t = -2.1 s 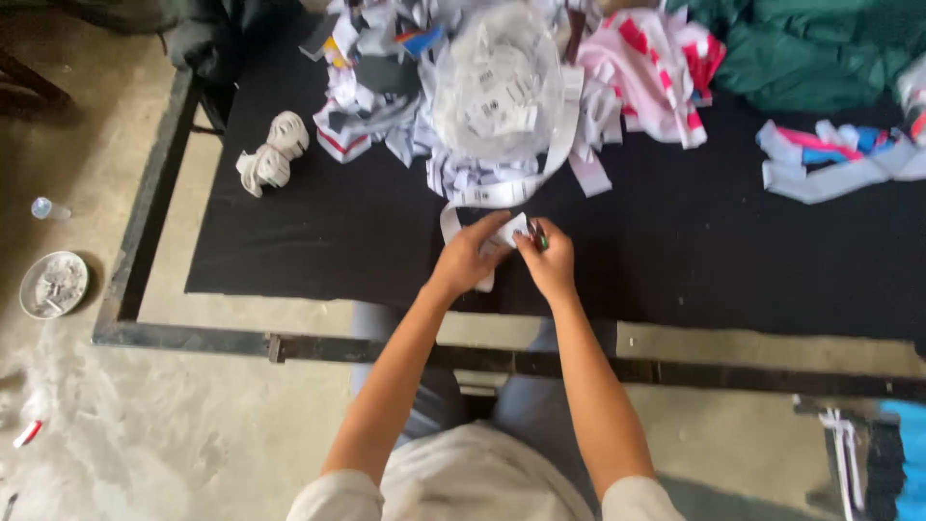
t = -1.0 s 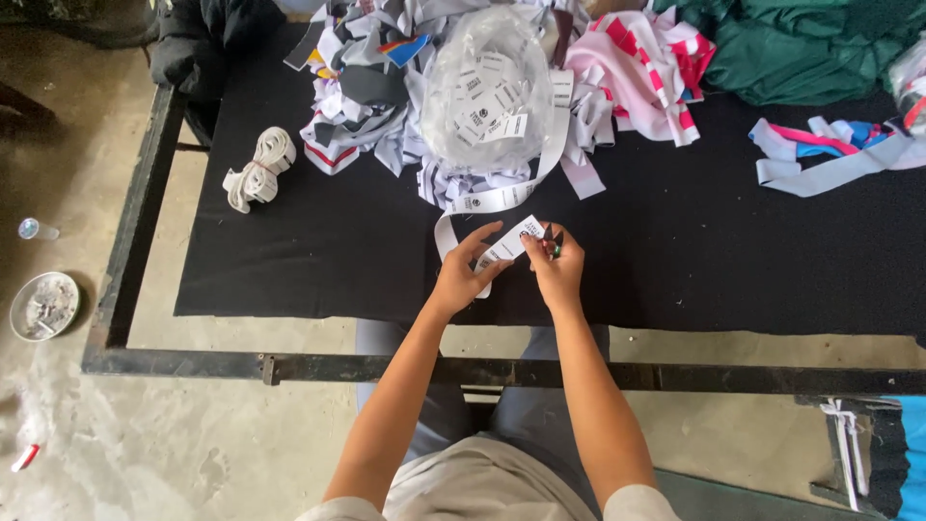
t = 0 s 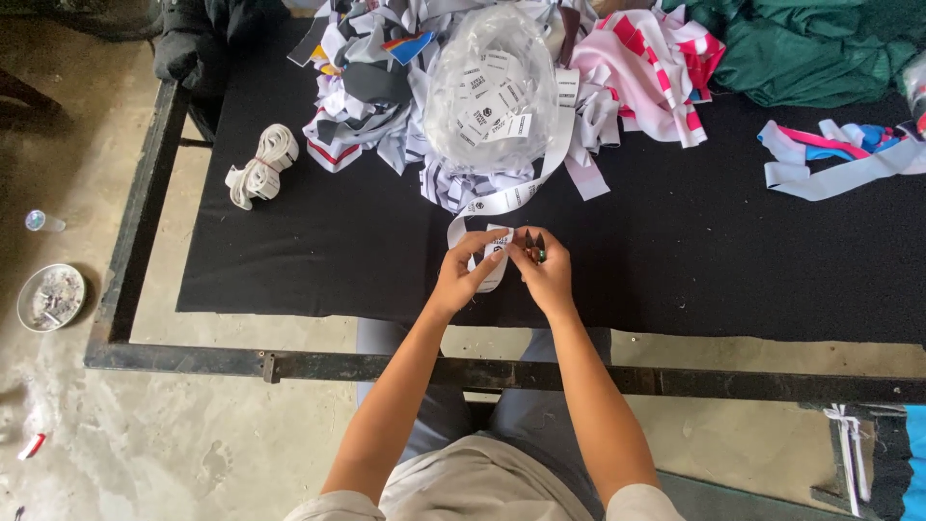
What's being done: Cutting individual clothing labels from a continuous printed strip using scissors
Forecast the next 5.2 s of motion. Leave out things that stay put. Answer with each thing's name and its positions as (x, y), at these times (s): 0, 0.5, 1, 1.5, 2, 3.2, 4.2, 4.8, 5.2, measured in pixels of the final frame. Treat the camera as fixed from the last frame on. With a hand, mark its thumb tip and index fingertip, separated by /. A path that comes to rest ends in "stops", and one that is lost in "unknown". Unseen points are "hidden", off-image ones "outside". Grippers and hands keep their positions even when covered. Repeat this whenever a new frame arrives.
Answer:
small black thread snips: (534, 247) (535, 247) (523, 254) (513, 240) (521, 246) (513, 249) stops
left hand: (505, 254)/(507, 232) (499, 252)/(501, 231) (495, 250)/(490, 231) (491, 245)/(492, 231) (492, 249)/(485, 225) (506, 269)/(494, 217) stops
right hand: (509, 246)/(514, 239) (504, 251)/(512, 243) (502, 260)/(503, 248) (528, 239)/(516, 234) (520, 242)/(519, 242) (513, 252)/(516, 251) stops

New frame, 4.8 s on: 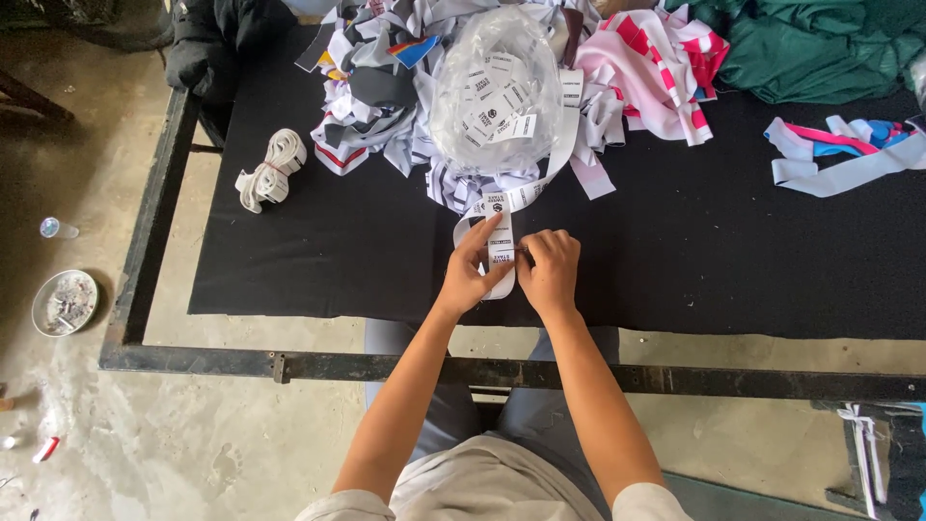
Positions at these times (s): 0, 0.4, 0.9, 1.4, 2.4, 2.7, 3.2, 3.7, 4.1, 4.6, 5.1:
small black thread snips: (518, 249) (517, 248) (518, 247) (517, 247) (516, 248) (516, 248) (516, 248) (516, 248) (515, 249) (514, 248) (551, 248)
right hand: (521, 252)/(521, 250) (521, 254)/(521, 250) (520, 254)/(522, 249) (521, 253)/(523, 249) (521, 251)/(523, 248) (522, 250)/(523, 250) (521, 250)/(522, 251) (521, 249)/(523, 251) (521, 253)/(520, 250) (521, 247)/(519, 250) (530, 234)/(538, 229)

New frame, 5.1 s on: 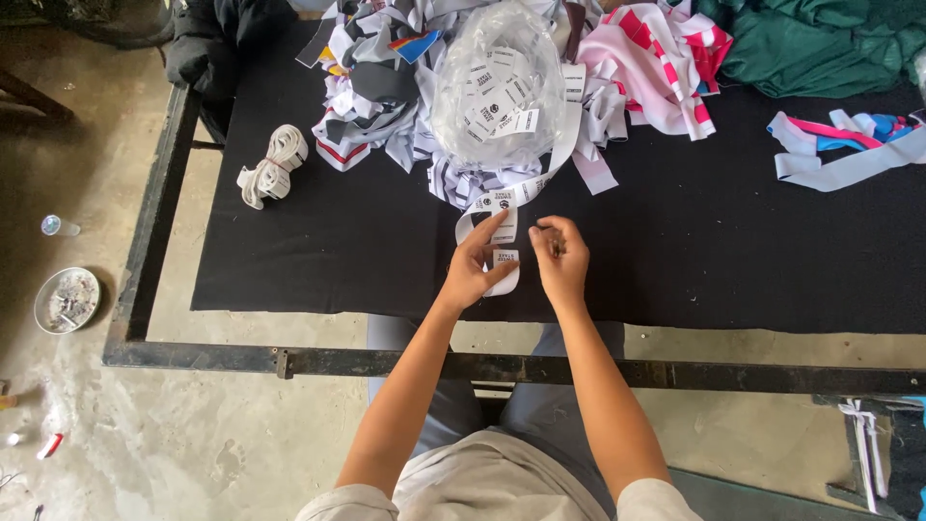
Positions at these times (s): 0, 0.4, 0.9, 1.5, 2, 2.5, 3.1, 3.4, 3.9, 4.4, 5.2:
long white printed label strip: (515, 192) (509, 196) (506, 198) (498, 198) (495, 197) (493, 195) (500, 199) stops
small black thread snips: (554, 243) (549, 247) (555, 240) (561, 235) (530, 112) (527, 119) (551, 248) stops
single white printed label: (503, 220) (513, 225) (522, 241) (524, 223) (502, 89) (482, 91) stops
left hand: (516, 266)/(506, 212) (519, 267)/(511, 215) (522, 266)/(521, 224) (509, 254)/(500, 210) (509, 251)/(505, 215) (517, 252)/(507, 212) (522, 268)/(509, 222) (518, 265)/(507, 225) (516, 255)/(513, 248) (512, 251)/(510, 248) (503, 247)/(509, 246)
right hand: (533, 230)/(541, 225) (526, 239)/(527, 237) (533, 248)/(525, 250) (543, 231)/(538, 225) (517, 112)/(516, 112) (520, 114)/(523, 102) (524, 250)/(527, 235) stops

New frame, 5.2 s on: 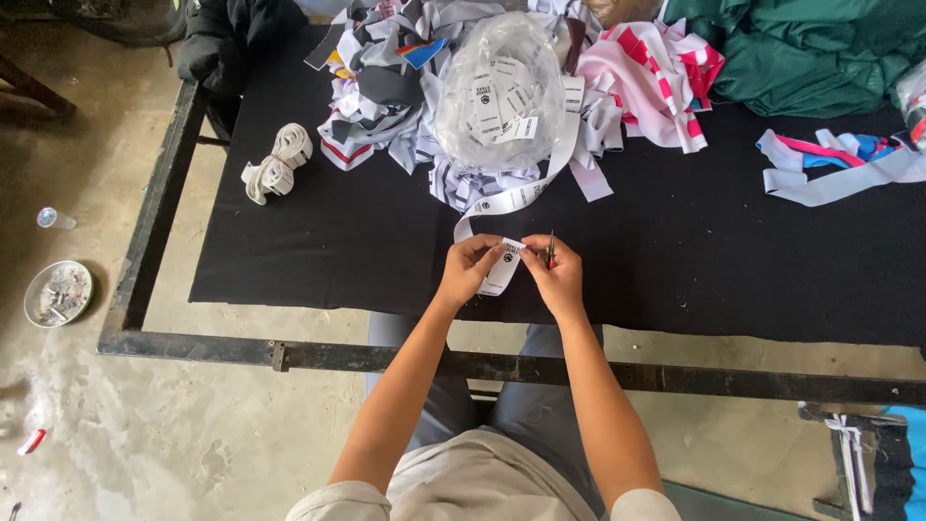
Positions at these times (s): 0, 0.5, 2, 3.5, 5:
small black thread snips: (550, 250) (543, 255) (583, 247) (566, 253) (578, 250)
left hand: (500, 247)/(506, 246) (505, 249)/(507, 243) (455, 218)/(463, 205) (510, 255)/(508, 253) (507, 260)/(512, 237)
right hand: (523, 251)/(524, 243) (517, 256)/(518, 244) (547, 250)/(547, 244) (528, 251)/(533, 247) (535, 248)/(541, 244)

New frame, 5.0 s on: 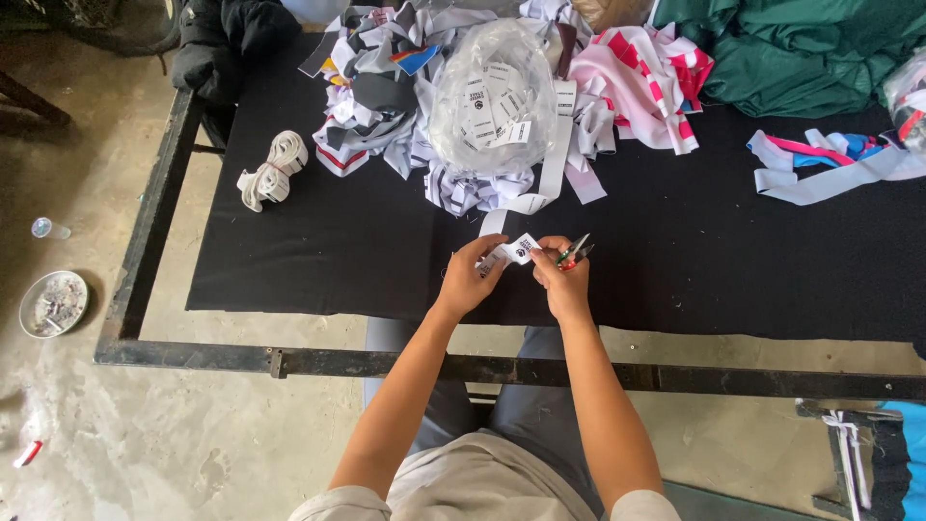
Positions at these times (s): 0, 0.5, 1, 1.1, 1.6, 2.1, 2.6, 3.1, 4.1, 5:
small black thread snips: (573, 252) (578, 248) (542, 260) (541, 259) (536, 261) (546, 255) (544, 259) (532, 262) (526, 246) (520, 256)
left hand: (502, 263)/(507, 240) (505, 259)/(499, 237) (508, 255)/(498, 237) (506, 255)/(492, 233) (502, 253)/(499, 234) (511, 267)/(513, 236) (504, 260)/(508, 236) (481, 246)/(490, 223) (501, 255)/(495, 226) (500, 257)/(497, 231)
right hand: (530, 250)/(536, 246) (544, 242)/(547, 231) (505, 265)/(509, 259) (505, 263)/(509, 259) (508, 267)/(507, 263) (518, 258)/(516, 254) (514, 261)/(513, 253) (507, 268)/(501, 256) (527, 254)/(522, 245) (510, 254)/(515, 253)

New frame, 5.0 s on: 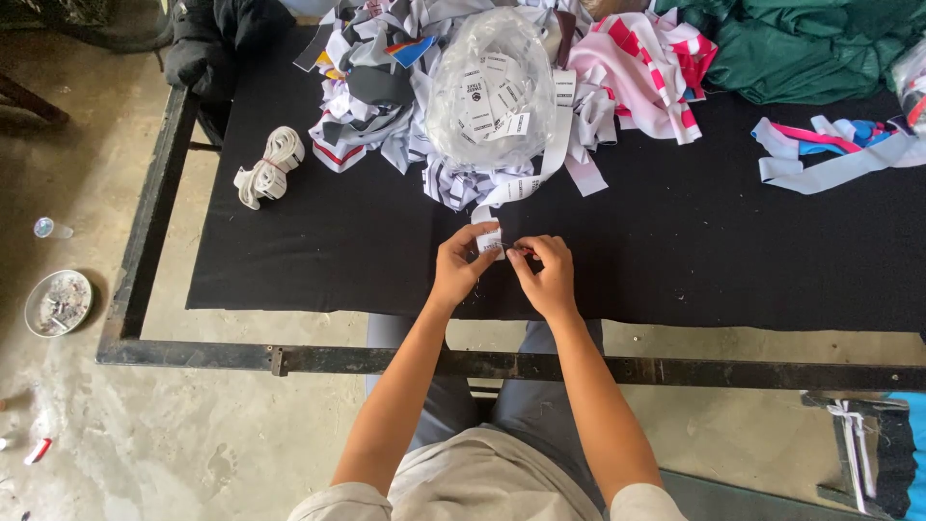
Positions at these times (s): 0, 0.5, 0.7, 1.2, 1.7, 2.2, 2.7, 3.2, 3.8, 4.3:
left hand: (499, 252)/(496, 226) (497, 248)/(495, 224) (496, 251)/(495, 226) (505, 263)/(506, 232) (506, 267)/(509, 239) stops
right hand: (509, 249)/(514, 248) (524, 242)/(521, 249) (527, 240)/(523, 248) (523, 243)/(523, 252) (514, 246)/(519, 256) stops

